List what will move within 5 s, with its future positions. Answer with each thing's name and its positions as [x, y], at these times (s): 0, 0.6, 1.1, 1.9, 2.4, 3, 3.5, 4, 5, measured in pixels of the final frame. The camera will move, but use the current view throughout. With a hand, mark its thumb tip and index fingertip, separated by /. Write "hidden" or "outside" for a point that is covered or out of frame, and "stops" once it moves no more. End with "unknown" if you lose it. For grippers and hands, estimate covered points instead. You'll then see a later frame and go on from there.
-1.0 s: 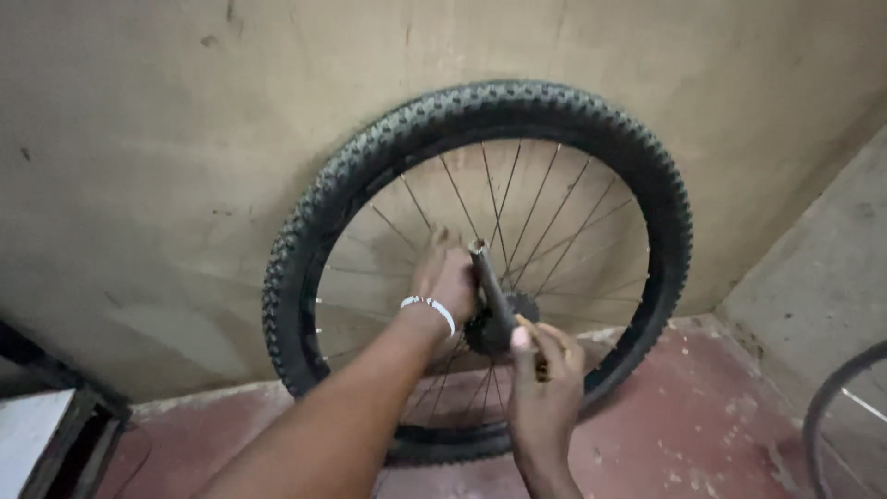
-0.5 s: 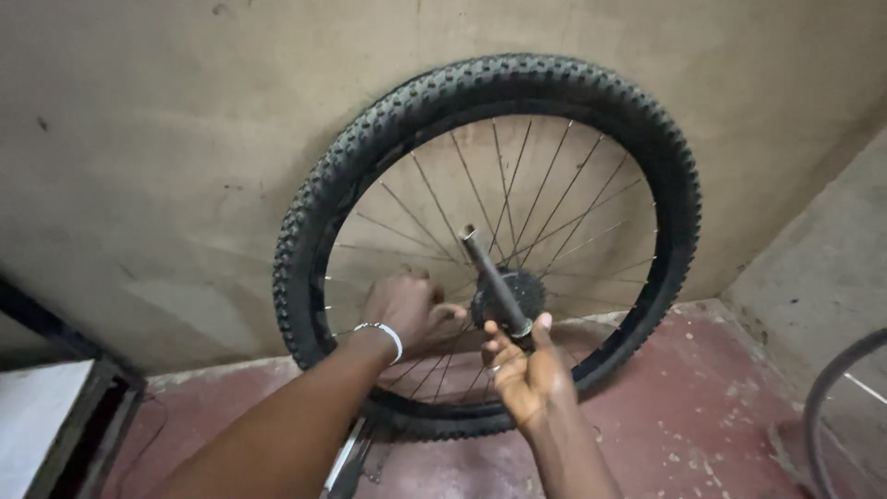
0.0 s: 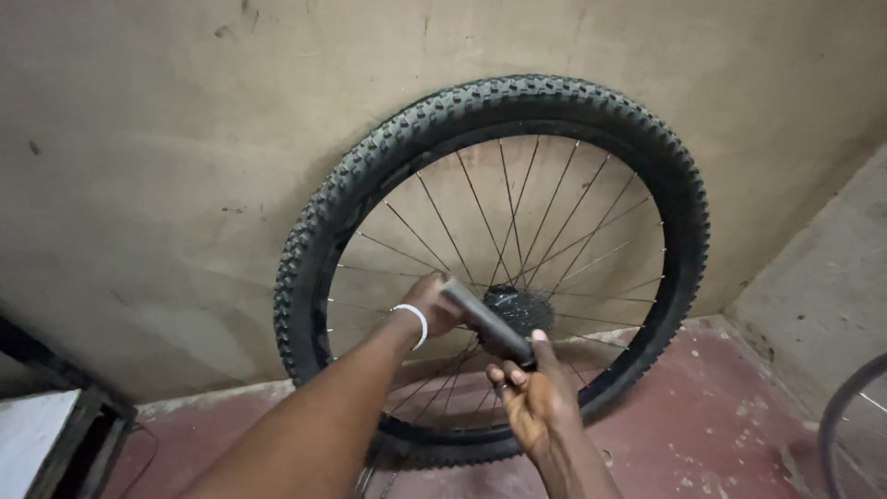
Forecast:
metal lockring wrench with tubular handle: [488, 323] [469, 349] [484, 400] [568, 372] [466, 329] [463, 340] [520, 365] [486, 402] [520, 355]
left hand: [483, 323]/[470, 313] [483, 318]/[480, 316] [476, 319]/[476, 317] [477, 319]/[474, 316] [459, 331]/[473, 311] [475, 322]/[476, 314] stops
right hand: [539, 331]/[525, 345] [523, 337]/[514, 377] [502, 356]/[521, 364] [559, 368]/[553, 372] [510, 372]/[511, 343] [507, 341]/[509, 344] [512, 367]/[528, 353] [503, 346]/[533, 349] [517, 365]/[533, 330]

